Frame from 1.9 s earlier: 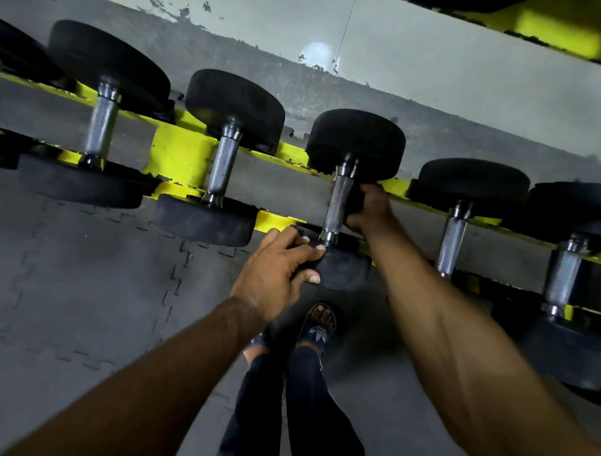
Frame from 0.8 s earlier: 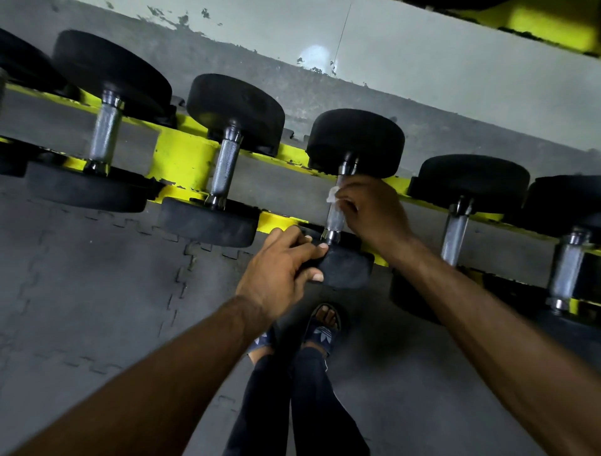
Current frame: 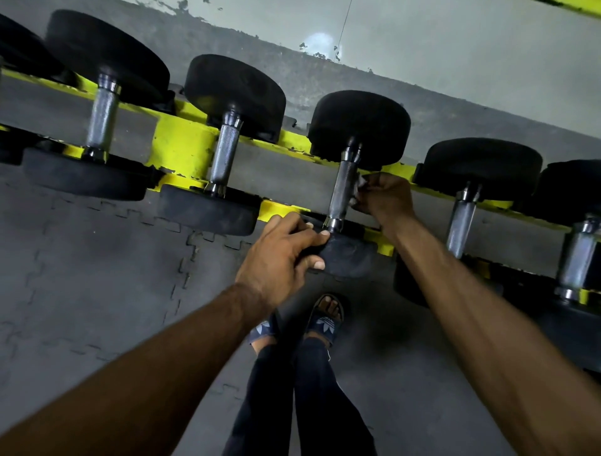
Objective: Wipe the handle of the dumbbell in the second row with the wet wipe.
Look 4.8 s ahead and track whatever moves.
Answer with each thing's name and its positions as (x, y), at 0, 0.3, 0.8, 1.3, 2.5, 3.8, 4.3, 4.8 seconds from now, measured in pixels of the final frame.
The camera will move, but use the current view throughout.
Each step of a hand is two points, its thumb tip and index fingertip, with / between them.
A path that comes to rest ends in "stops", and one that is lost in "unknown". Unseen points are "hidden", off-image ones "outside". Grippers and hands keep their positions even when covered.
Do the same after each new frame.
small white wet wipe: (359, 186) (346, 226) (340, 225) hidden (346, 188) (340, 159) (353, 158) (318, 200)
right hand: (356, 193)/(358, 188) (348, 223)/(342, 221) (345, 230)/(341, 220) (323, 216)/(329, 220) (348, 188)/(346, 183) (357, 163)/(342, 159) (357, 159)/(363, 157) (321, 197)/(326, 194)

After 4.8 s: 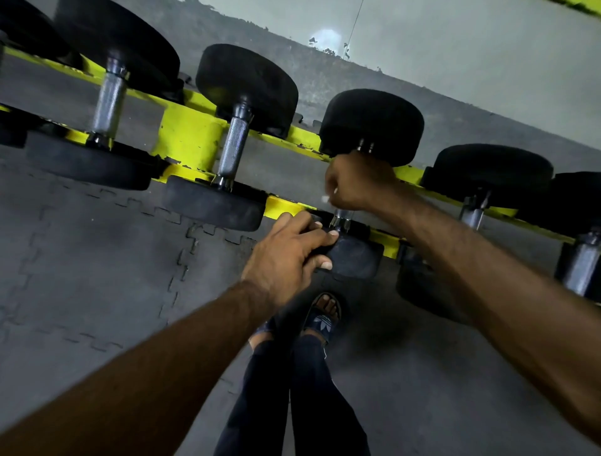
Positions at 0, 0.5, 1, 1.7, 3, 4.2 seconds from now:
small white wet wipe: (326, 198) (343, 180) (371, 179) (360, 209) (450, 247) (458, 268)
left hand: (332, 257)/(332, 232) (331, 258)/(334, 232) (331, 258)/(332, 232) (332, 257)/(332, 233) (382, 283)/(390, 257) (460, 303)/(453, 291)
right hand: (329, 196)/(334, 193) (343, 184)/(343, 180) (365, 184)/(370, 171) (358, 214)/(358, 208) (452, 247)/(452, 237) (471, 271)/(459, 266)

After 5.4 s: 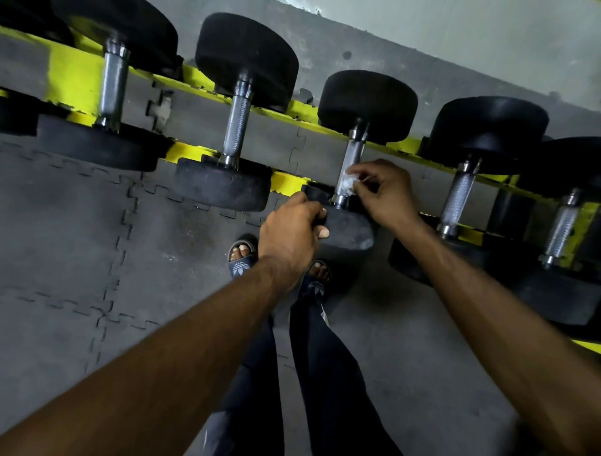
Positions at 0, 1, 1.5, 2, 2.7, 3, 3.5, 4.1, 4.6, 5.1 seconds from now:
small white wet wipe: (348, 183) (330, 186) (358, 180) (357, 188) (355, 197) (342, 188) (330, 177) (341, 181) (343, 157) (354, 176)
left hand: (321, 222)/(322, 219) (321, 224)/(322, 215) (320, 229)/(326, 215) (320, 228)/(329, 216) (318, 225)/(329, 218) (317, 226)/(329, 217) (321, 224)/(328, 218) (320, 226)/(329, 217) (315, 228)/(328, 216) (317, 229)/(331, 206)
right hand: (356, 185)/(348, 173) (337, 182)/(335, 180) (358, 175)/(356, 174) (352, 197)/(357, 190) (355, 201)/(353, 192) (344, 187)/(345, 181) (336, 171)/(332, 168) (346, 185)/(344, 181) (341, 162)/(344, 163) (354, 177)/(354, 169)

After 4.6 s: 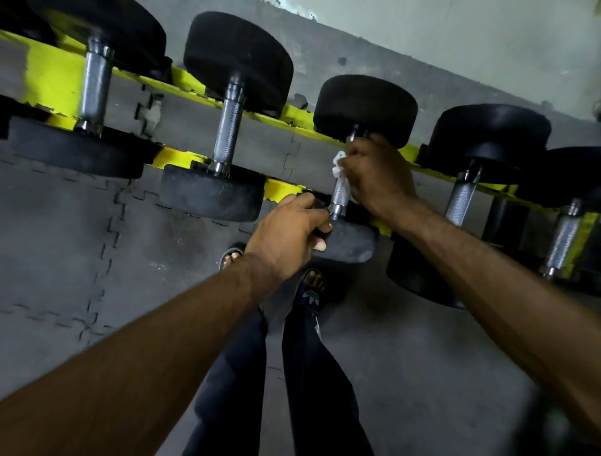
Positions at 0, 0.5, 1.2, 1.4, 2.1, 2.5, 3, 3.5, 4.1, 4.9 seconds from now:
small white wet wipe: (339, 165) (350, 185) (346, 179) (348, 173) (337, 199) (333, 183) (349, 157) (340, 151) (343, 134) (368, 149)
right hand: (337, 170)/(340, 171) (351, 186)/(351, 177) (343, 183)/(349, 183) (344, 178)/(349, 180) (336, 203)/(342, 202) (340, 189)/(334, 185) (351, 161)/(348, 165) (361, 154)/(352, 151) (347, 166)/(340, 158) (360, 159)/(359, 154)

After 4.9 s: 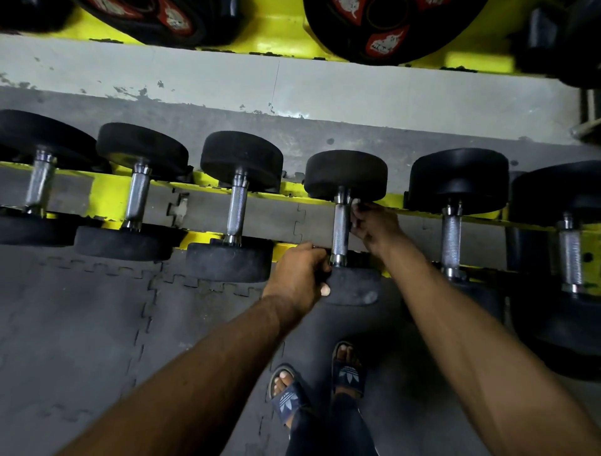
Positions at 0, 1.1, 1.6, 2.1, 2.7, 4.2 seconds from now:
small white wet wipe: (355, 204) (334, 252) (408, 277) (460, 272) (456, 273) (464, 270)
left hand: (316, 290)/(325, 274) (321, 293)/(328, 274) (400, 301)/(387, 265) (450, 277)/(448, 267) (479, 303)/(440, 279) (460, 302)/(455, 291)
right hand: (350, 213)/(348, 209) (349, 251)/(339, 250) (413, 280)/(408, 269) (461, 276)/(465, 264) (470, 274)/(455, 272) (466, 280)/(460, 279)

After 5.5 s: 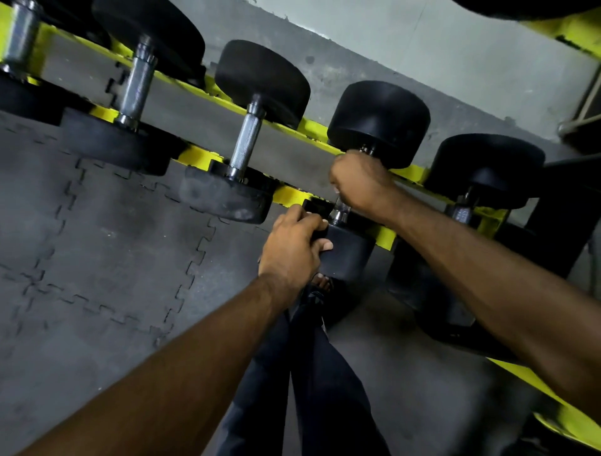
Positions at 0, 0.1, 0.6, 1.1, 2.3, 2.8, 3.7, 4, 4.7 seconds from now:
small white wet wipe: hidden hidden (347, 208) (363, 195) hidden hidden (351, 160) (373, 161) hidden
right hand: (348, 178)/(343, 180) (334, 192)/(335, 195) (352, 214)/(354, 212) (359, 196)/(361, 184) (344, 175)/(349, 176) (337, 203)/(334, 203) (367, 176)/(363, 168) (369, 172)/(374, 164) (348, 176)/(345, 175)

